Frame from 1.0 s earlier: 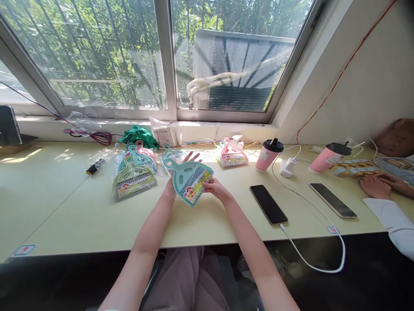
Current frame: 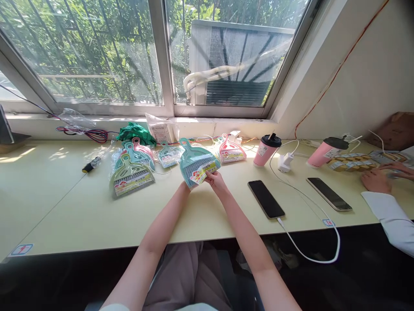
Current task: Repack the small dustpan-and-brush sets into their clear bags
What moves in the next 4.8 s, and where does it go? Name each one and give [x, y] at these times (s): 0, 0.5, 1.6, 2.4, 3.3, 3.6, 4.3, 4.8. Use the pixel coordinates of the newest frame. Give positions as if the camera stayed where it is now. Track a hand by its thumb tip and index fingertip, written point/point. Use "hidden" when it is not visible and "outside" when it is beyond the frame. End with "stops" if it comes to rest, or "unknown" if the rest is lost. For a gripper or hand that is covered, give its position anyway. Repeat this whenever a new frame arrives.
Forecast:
teal dustpan-and-brush set with label: [198, 165] [212, 158] [212, 161] [213, 159] [217, 160] [214, 160] [214, 163] [217, 158]
clear plastic bag: [196, 164] [212, 160] [212, 162] [212, 162] [217, 162] [214, 162] [213, 165] [216, 161]
right hand: [203, 171]/[204, 170] [215, 167]/[216, 165] [215, 168]/[216, 167] [214, 168]/[215, 166] [219, 168]/[219, 166] [218, 168]/[218, 166] [216, 169]/[219, 168] [219, 165]/[221, 163]

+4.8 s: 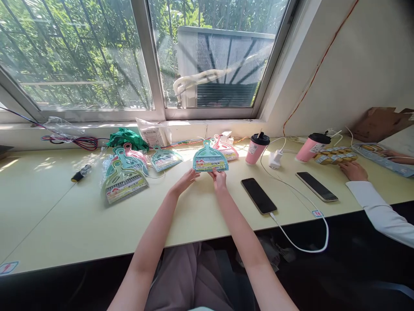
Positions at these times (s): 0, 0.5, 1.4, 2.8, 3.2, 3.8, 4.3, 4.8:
teal dustpan-and-brush set with label: [210, 159] [200, 165] stops
clear plastic bag: [209, 162] [199, 168] stops
left hand: [196, 168]/[200, 168] [178, 164]/[197, 166] [199, 175]/[196, 171] stops
right hand: [211, 166]/[214, 164] [203, 170]/[206, 167] [205, 172]/[207, 169] [204, 172]/[207, 170] [205, 172]/[208, 169] [209, 170]/[209, 170] stops

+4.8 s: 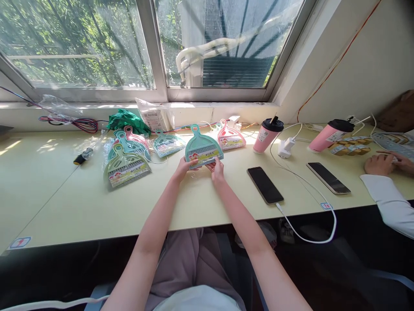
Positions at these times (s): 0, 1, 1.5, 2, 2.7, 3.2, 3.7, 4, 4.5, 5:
teal dustpan-and-brush set with label: [203, 149] [188, 147] [191, 151] [202, 152] [203, 154] [206, 151] [203, 151] [203, 153] [176, 143] [168, 146]
clear plastic bag: [203, 153] [187, 150] [191, 154] [202, 154] [203, 155] [206, 153] [203, 152] [203, 155] [176, 144] [168, 148]
left hand: [201, 160]/[197, 156] [183, 158]/[182, 154] [187, 160]/[186, 155] [200, 164]/[199, 160] [200, 163]/[200, 159] [201, 160]/[199, 156] [198, 160]/[194, 156] [199, 159]/[196, 157] [174, 150]/[170, 149] [161, 148]/[159, 151]
right hand: [215, 157]/[212, 156] [216, 157]/[207, 153] [213, 155]/[213, 156] [223, 152]/[223, 155] [221, 153]/[218, 159] [224, 155]/[219, 160] unknown

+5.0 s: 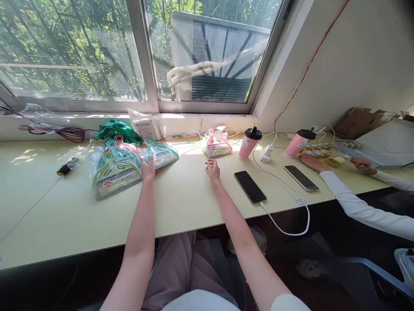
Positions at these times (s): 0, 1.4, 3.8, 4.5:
pink dustpan: [218, 145] [221, 144] hidden [182, 159]
small pink brush: [218, 144] [221, 143] hidden [181, 158]
yellow printed label card: [219, 149] [222, 148] hidden [185, 165]
clear plastic bag: [217, 143] [219, 143] [175, 165] [182, 164]
left hand: [153, 156]/[151, 159] [182, 166]/[183, 167] unknown
right hand: [208, 164]/[208, 162] [214, 153]/[213, 147] [187, 176]/[185, 177] [198, 166]/[198, 164]

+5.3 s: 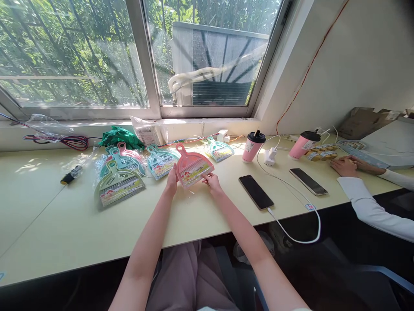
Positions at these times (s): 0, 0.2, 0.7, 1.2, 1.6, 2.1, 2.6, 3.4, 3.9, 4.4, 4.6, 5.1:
pink dustpan: [193, 167] [190, 173] [199, 161] [189, 167] [197, 180] [196, 183] [195, 186] [190, 177] [202, 183] stops
small pink brush: [192, 166] [189, 173] [199, 161] [189, 169] [196, 181] [202, 182] [221, 175] [224, 172] [203, 175] [202, 182] stops
yellow printed label card: [195, 172] [194, 179] [205, 169] [218, 175] [230, 173] stops
clear plastic bag: [192, 170] [174, 169] [142, 166] [154, 163] stops
left hand: [177, 163]/[182, 163] [155, 163]/[161, 160] [150, 162]/[132, 159] [177, 162]/[181, 161] [193, 167]/[197, 169] unknown
right hand: [199, 174]/[202, 174] [197, 176]/[201, 175] [205, 170]/[208, 170] [218, 171]/[216, 170] [203, 172]/[202, 172] [210, 167]/[208, 177] [229, 163]/[226, 171] [233, 165]/[233, 164] [212, 165]/[211, 165] [205, 171]/[207, 167] [206, 170]/[208, 171] [205, 171]/[208, 172]

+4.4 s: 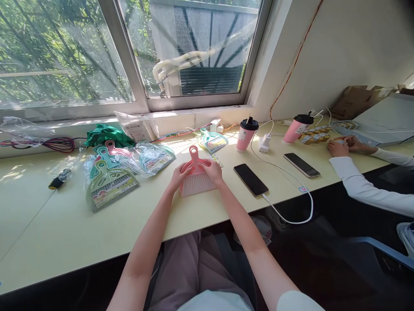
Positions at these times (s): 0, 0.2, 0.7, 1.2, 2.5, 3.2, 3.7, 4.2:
pink dustpan: [196, 175] [197, 176] [197, 176] [198, 174] [180, 161] [186, 161] [188, 160] [191, 160]
small pink brush: [196, 175] [197, 175] [197, 175] [198, 173] [181, 163] [186, 163] [187, 162] [189, 161]
yellow printed label card: [218, 162] [218, 162] [218, 162] hidden [214, 158] [203, 161] [195, 165] [192, 168]
left hand: [193, 167]/[194, 162] [193, 166]/[195, 164] [194, 167]/[194, 165] [193, 165]/[193, 162] [177, 162]/[172, 158] [183, 162]/[178, 158] [185, 163]/[181, 158] [193, 169]/[184, 157]
right hand: [198, 163]/[201, 160] [199, 162]/[201, 163] [198, 164]/[202, 165] [207, 157]/[204, 159] [219, 156]/[221, 157] [207, 160]/[207, 160] [198, 166]/[200, 166] [197, 168]/[203, 162]

